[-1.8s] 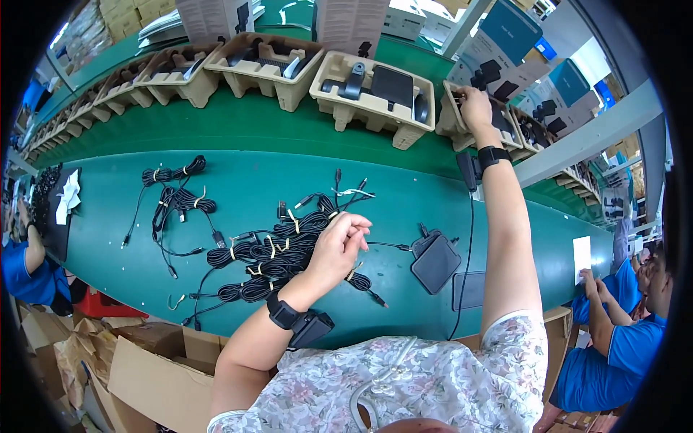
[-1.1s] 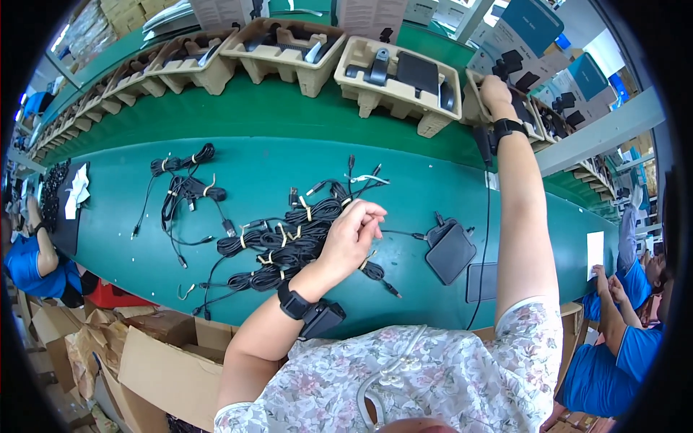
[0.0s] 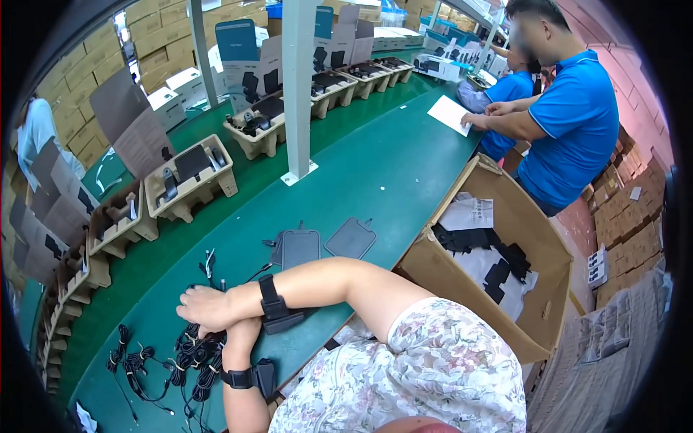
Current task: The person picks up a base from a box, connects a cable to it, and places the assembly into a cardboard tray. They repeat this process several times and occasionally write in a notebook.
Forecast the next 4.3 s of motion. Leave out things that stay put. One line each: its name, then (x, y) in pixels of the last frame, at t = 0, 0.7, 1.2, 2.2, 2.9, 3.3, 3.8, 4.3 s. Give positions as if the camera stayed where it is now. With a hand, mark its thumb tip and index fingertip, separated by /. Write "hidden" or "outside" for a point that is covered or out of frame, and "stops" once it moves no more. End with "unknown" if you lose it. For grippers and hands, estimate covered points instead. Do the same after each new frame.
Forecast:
black square base: (301, 248) (301, 248) (301, 248) (301, 248) (301, 248) (301, 248) (301, 248) (282, 266)
coiled black cable: hidden (185, 276) (190, 311) (151, 169) (159, 161) (161, 170) (165, 185) (165, 185)
left hand: (261, 308)/(252, 290) (186, 301)/(192, 292) (194, 304)/(189, 294) (225, 302)/(221, 296) stops
right hand: (203, 338)/(190, 316) (182, 281)/(176, 257) (200, 319)/(180, 301) (160, 168)/(162, 153) (162, 165)/(169, 151) (172, 166)/(177, 162) (227, 214)/(206, 198) (284, 264)/(263, 253)

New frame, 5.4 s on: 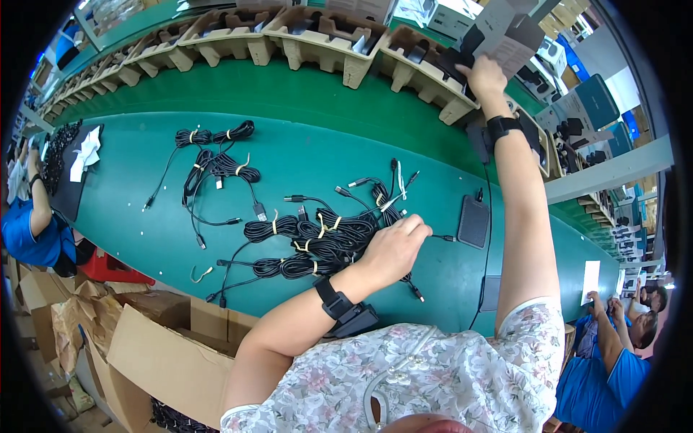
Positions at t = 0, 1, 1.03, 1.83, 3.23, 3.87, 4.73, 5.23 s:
black square base: (455, 65) (483, 104) (483, 104) (483, 104) (483, 104) (495, 100) (513, 120) (513, 120)
black square base: (473, 222) (473, 222) (473, 222) (473, 222) (473, 222) (473, 222) (473, 222) (430, 184)
coiled black cable: (382, 198) (395, 206) (399, 206) (434, 223) (440, 69) (475, 105) stops
left hand: (422, 240)/(427, 234) (432, 276)/(438, 268) (434, 274)/(439, 264) (429, 223)/(432, 226) (417, 228)/(418, 214) (417, 230)/(419, 217) (414, 226)/(418, 213) (429, 222)/(432, 223)
right hand: (457, 62)/(474, 62) (395, 215)/(395, 178) (400, 215)/(399, 176) (444, 212)/(441, 190) (435, 73)/(442, 73) (487, 85)/(496, 82) (489, 149)/(499, 150) (458, 183)/(467, 180)

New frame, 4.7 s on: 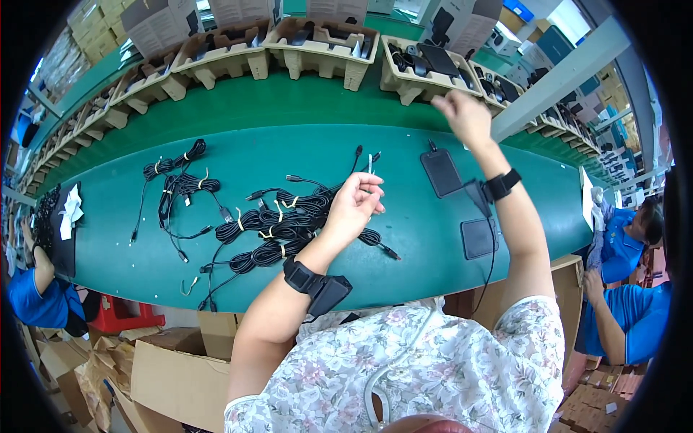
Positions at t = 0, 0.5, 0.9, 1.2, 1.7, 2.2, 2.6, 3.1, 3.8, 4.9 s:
black square base: (442, 173) (373, 144) (356, 159) (363, 24) (380, 36) (378, 35) (397, 41) (420, 50) stops
coiled black cable: (192, 153) (192, 153) (192, 153) (192, 153) (192, 153) (192, 153) (192, 153) (192, 153) (192, 153) (226, 112)
molded cardboard tray: (152, 80) (152, 80) (152, 80) (152, 80) (152, 80) (152, 80) (152, 80) (152, 80) (178, 83) (204, 90)
left hand: (378, 194)/(379, 181) (384, 184)/(392, 186) (346, 156)/(355, 162) (364, 174)/(362, 165) (372, 186)/(369, 173) (376, 190)/(373, 180) (376, 195)/(372, 187) (390, 206)/(387, 197) (389, 204)/(391, 192) (395, 202)/(389, 187)
right hand: (438, 101)/(450, 100) (407, 139)/(416, 134) (378, 153)/(372, 141) (375, 22)/(380, 26) (382, 26)/(390, 35) (334, 55)/(334, 40) (325, 57)/(316, 36) (275, 54)/(260, 44) (219, 72)/(219, 64) (226, 113)/(230, 107)

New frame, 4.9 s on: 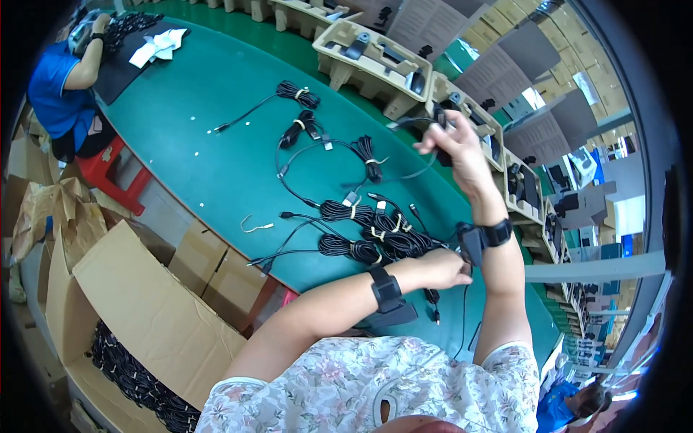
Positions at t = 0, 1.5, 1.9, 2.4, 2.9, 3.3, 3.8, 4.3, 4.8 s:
black square base: (490, 336) (490, 336) (490, 336) (490, 336) (490, 336) (483, 332) (546, 172) (513, 151) (520, 166)
coiled black cable: (442, 130) (524, 188) (531, 197) (541, 209) (552, 224) stops
left hand: (462, 284)/(462, 270) (451, 259)/(458, 247) (444, 259)/(451, 248) (440, 256)/(447, 245) (448, 256)/(455, 248) (446, 256)/(454, 249) (446, 263)/(453, 256) (452, 280)/(456, 275) (441, 293)/(450, 287)
right hand: (430, 126)/(429, 122) (515, 185)/(521, 187) (502, 167)/(504, 167) (513, 174)/(511, 163) (534, 227)/(545, 203) (473, 341)/(487, 318) (541, 170)/(541, 171) (520, 151)/(529, 149) (404, 231)/(409, 222)

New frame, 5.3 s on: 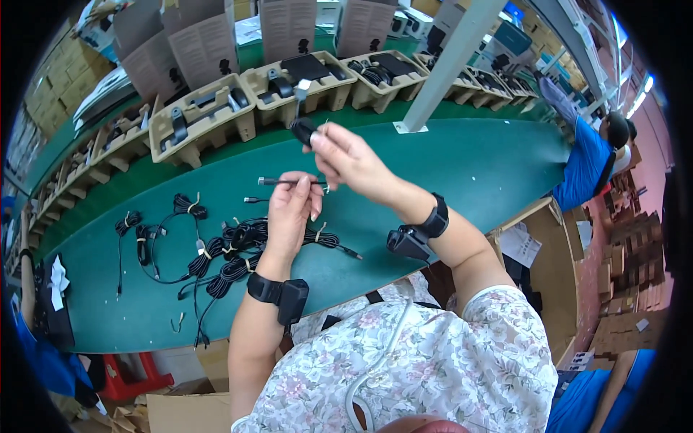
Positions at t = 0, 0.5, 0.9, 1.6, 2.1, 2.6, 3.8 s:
coiled black cable: (306, 132) (316, 94) (283, 69) (276, 72) hidden hidden hidden
left hand: (310, 186)/(312, 171) (318, 191)/(314, 176) (327, 197)/(324, 184) (327, 199)/(328, 186) (324, 201)/(323, 188) (300, 202)/(302, 194) (283, 198)/(286, 191)
right hand: (313, 148)/(305, 148) (322, 106)/(326, 92) (287, 65)/(298, 70) (281, 71)/(281, 66) (286, 80)/(281, 72) (463, 156)/(464, 140) (444, 280)/(447, 282)

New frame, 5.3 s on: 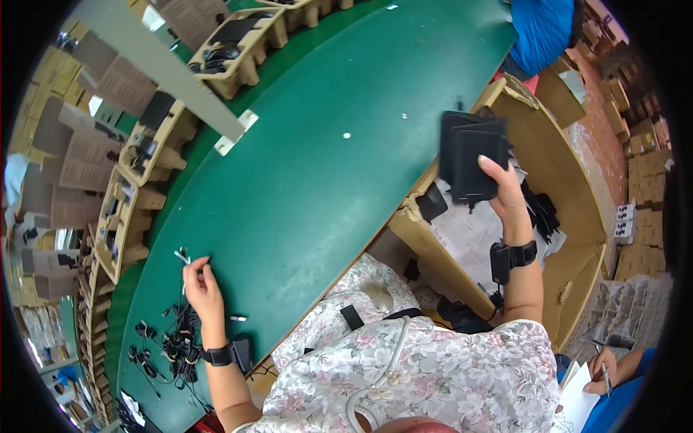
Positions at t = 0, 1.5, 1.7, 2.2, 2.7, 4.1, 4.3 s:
black square base: (480, 162) (195, 256) (133, 190) (140, 139) (130, 181) stops
stack of black square bases: (463, 152) (246, 255) (239, 242) stops
coiled black cable: (145, 337) (145, 337) (145, 337) (145, 337) (145, 337) (136, 300) (156, 287)
left hand: (204, 267)/(204, 261) (204, 268)/(200, 254) (193, 276)/(186, 269) (218, 265)/(208, 256) (225, 263)/(219, 259) (152, 287)/(149, 273) (154, 291)/(161, 276)
right hand: (489, 156)/(479, 144) (195, 242)/(205, 239) (136, 176)/(147, 174) (138, 137)/(148, 132) (129, 244)/(128, 236) (135, 286)/(133, 281) (164, 284)/(156, 271)

